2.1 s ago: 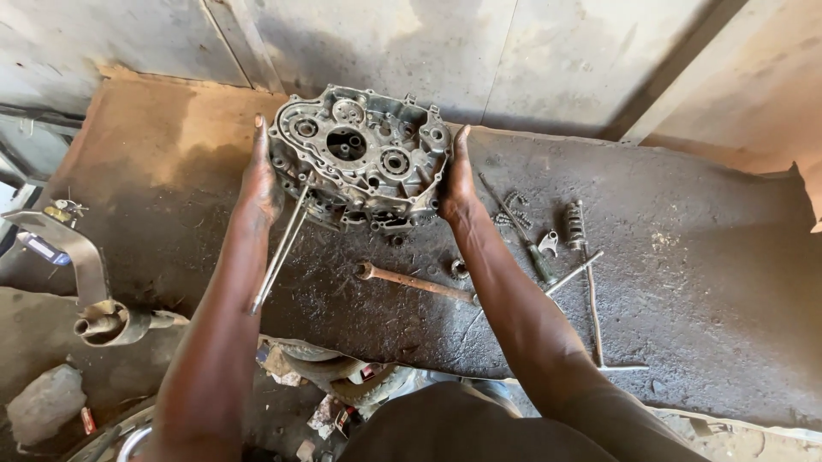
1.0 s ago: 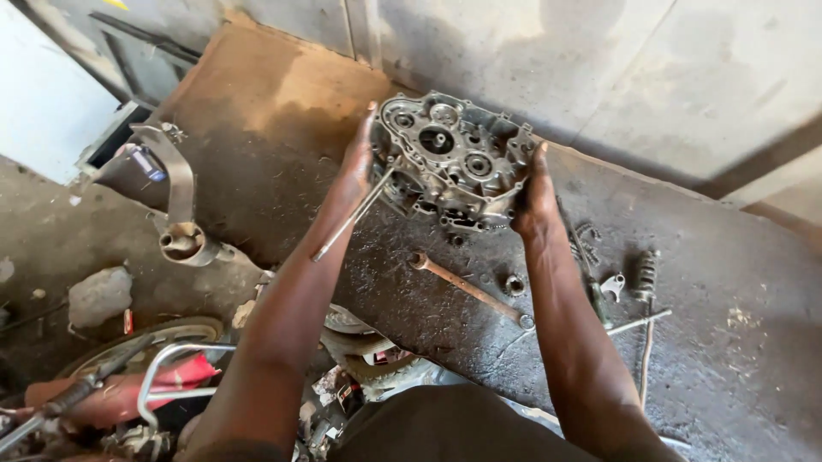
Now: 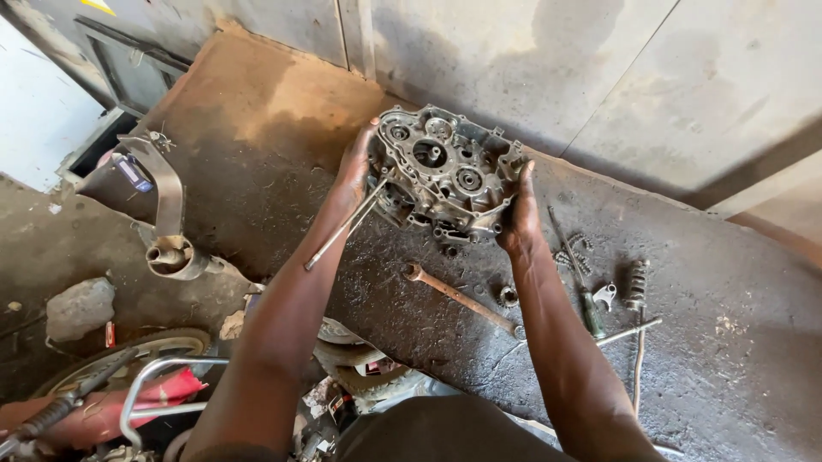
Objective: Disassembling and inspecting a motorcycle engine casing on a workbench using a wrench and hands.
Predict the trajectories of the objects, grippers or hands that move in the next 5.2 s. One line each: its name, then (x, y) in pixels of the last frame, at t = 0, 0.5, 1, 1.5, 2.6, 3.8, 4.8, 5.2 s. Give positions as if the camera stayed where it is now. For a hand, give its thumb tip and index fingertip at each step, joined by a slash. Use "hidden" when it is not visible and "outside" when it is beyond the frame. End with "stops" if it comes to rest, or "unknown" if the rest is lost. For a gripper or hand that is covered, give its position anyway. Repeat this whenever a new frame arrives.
large rusty combination wrench: (464, 300) (464, 300) (464, 300) (464, 300) (458, 311) (502, 203) (563, 269) (544, 276)
left hand: (378, 115)/(370, 125) (377, 119)/(388, 137) (379, 122)/(376, 127) (402, 123)/(385, 89) (462, 135)/(443, 117) (459, 127)/(446, 125) (456, 124)/(445, 122) (401, 120)/(393, 114)
right hand: (534, 161)/(498, 169) (523, 164)/(501, 176) (518, 161)/(505, 168) (523, 198)/(547, 191) (488, 321)/(486, 306) (514, 248)/(509, 232) (549, 294)/(563, 273) (529, 168)/(545, 161)

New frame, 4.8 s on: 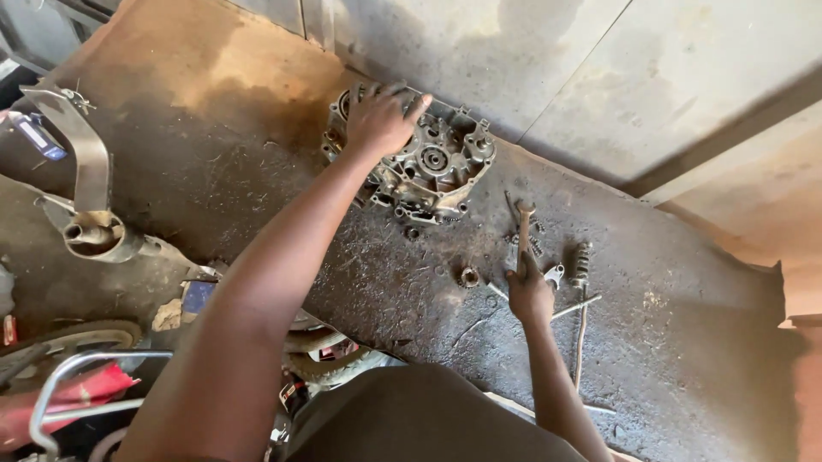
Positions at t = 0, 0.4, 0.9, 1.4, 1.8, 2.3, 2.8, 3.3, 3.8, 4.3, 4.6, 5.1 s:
left hand: (431, 97)/(416, 96) (371, 90)/(361, 84) (360, 95)/(361, 91) (333, 114)/(328, 104) (351, 113)/(346, 111) (344, 112)/(341, 111) (338, 109)/(335, 106) (350, 108)/(342, 107) (351, 86)/(347, 72) (350, 98)/(342, 84) (351, 106)/(344, 94) (355, 107)/(347, 106)
right hand: (511, 271)/(522, 252) (500, 146)/(513, 142) (475, 157)/(492, 144) (467, 106)/(467, 88) (512, 169)/(513, 174) (404, 195)/(419, 201) (373, 199)/(382, 205) (478, 181)/(470, 196) (466, 132)/(458, 127) (465, 133)/(464, 118) (466, 132)/(468, 115) (449, 128)/(466, 121)

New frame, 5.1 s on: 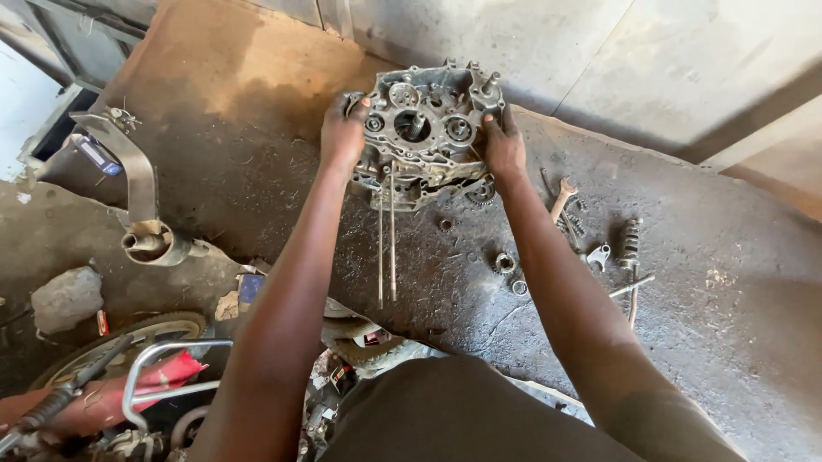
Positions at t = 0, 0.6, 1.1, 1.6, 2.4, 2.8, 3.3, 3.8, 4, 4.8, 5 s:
motorcycle engine casing: (425, 133) (426, 132) (429, 136) (426, 139) (434, 145) (427, 142) (427, 145) (428, 140) (429, 143) (419, 151) (417, 149)
large rusty combination wrench: (548, 226) (548, 226) (547, 235) (565, 184) (536, 82) (484, 46) (490, 42) (527, 40) (540, 51) (470, 67) (434, 3)
left hand: (370, 102)/(364, 100) (373, 102)/(364, 100) (413, 91)/(371, 63) (410, 98)/(376, 73) (405, 96)/(378, 81) (402, 95)/(379, 77) (403, 97)/(381, 99) (399, 95)/(379, 91) (391, 87)/(376, 93) (373, 94)/(375, 115) (360, 96)/(369, 116)
right hand: (469, 112)/(489, 102) (509, 115)/(520, 113) (536, 248)/(552, 248) (557, 210)/(559, 189) (511, 90)/(502, 95) (467, 20)/(466, 71) (472, 18)/(471, 61) (506, 22)/(508, 62) (520, 33)/(520, 76) (441, 44)/(442, 97) outside/(423, 31)

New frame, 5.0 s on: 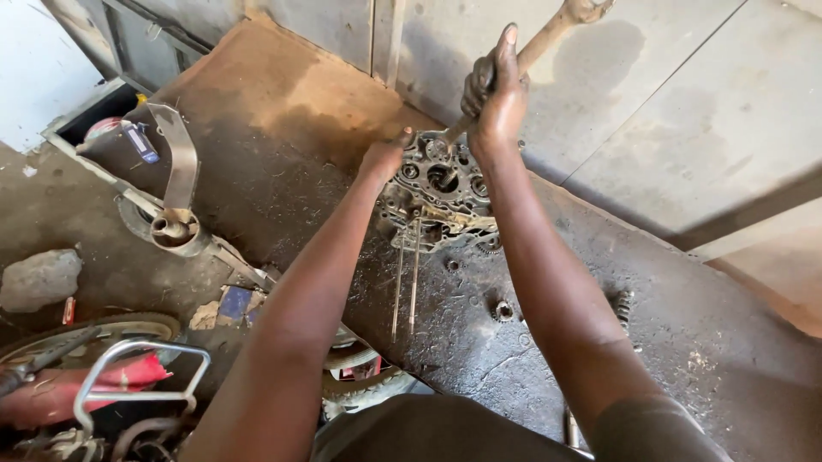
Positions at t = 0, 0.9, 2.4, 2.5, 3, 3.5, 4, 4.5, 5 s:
large rusty combination wrench: (514, 69) (486, 84) (535, 110) (533, 100) (520, 79) (593, 109) (616, 112) (571, 131) (568, 120)
left hand: (407, 133)/(409, 151) (410, 136)/(413, 160) (396, 151)/(400, 144) (400, 143)/(391, 161) (395, 150)/(399, 143) (399, 142)/(392, 164) (399, 141)/(391, 160) (399, 142)/(392, 163) (396, 148)/(405, 150)
right hand: (509, 35)/(491, 89) (465, 63)/(462, 106) (519, 87)/(511, 125) (516, 75)/(513, 111) (504, 59)/(504, 93) (577, 81)/(567, 123) (617, 86)/(587, 124) (556, 111)/(545, 142) (617, 58)/(578, 98)

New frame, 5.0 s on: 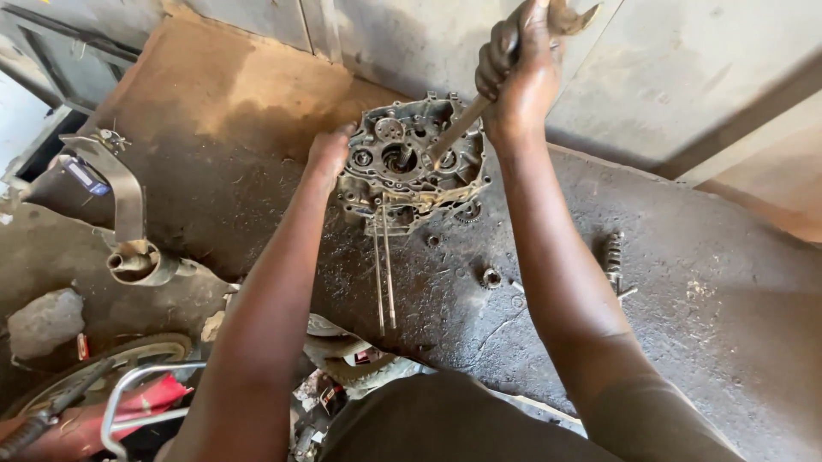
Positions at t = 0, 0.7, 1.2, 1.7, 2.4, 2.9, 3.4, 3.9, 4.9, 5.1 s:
large rusty combination wrench: (501, 82) (480, 67) (423, 76) (400, 72) (559, 96) (526, 265) stops
left hand: (348, 135)/(359, 135) (350, 133)/(365, 136) (346, 145)/(362, 129) (350, 144)/(364, 147) (352, 130)/(366, 143) (352, 118)/(338, 131) (359, 159)/(332, 156) (360, 143)/(338, 140) (359, 144)/(324, 138) (358, 144)/(325, 138)
right hand: outside/(513, 52) outside/(502, 36) outside/(428, 56) (396, 5)/(405, 51) (547, 35)/(553, 101) (486, 267)/(486, 255) (489, 99)/(485, 117) (497, 138)/(506, 131) (500, 137)/(498, 145) (488, 136)/(474, 133)

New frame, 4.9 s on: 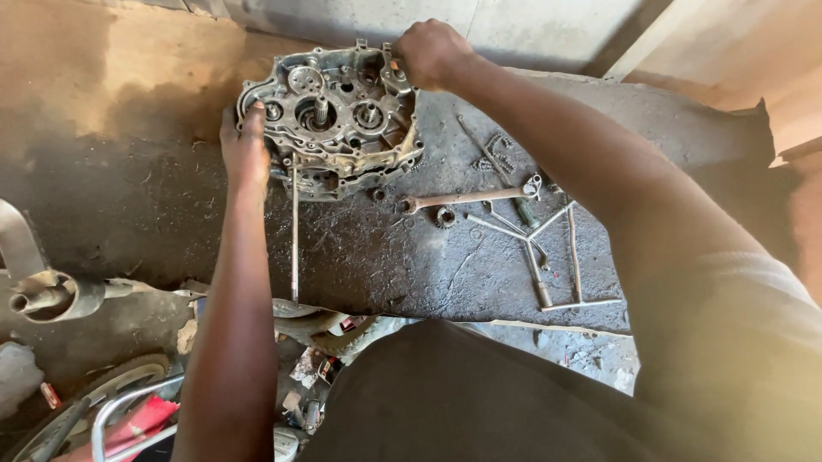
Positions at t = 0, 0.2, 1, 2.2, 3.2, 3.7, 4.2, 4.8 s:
motorcycle engine casing: (331, 122) (334, 123) (334, 121) (330, 120) (338, 150) (327, 143) (292, 132) (286, 137)
left hand: (263, 105)/(223, 107) (262, 105)/(225, 106) (262, 103)/(225, 104) (227, 116)/(251, 120) (259, 164)/(277, 166) (241, 159)/(246, 154) (217, 156)/(208, 147) (204, 176)/(198, 168)
right hand: (417, 64)/(417, 74) (404, 65)/(388, 65) (413, 57)/(420, 69) (413, 80)/(401, 98) (392, 83)/(412, 90) (351, 50)/(384, 48) (291, 27)/(280, 37) (283, 76)/(307, 37)

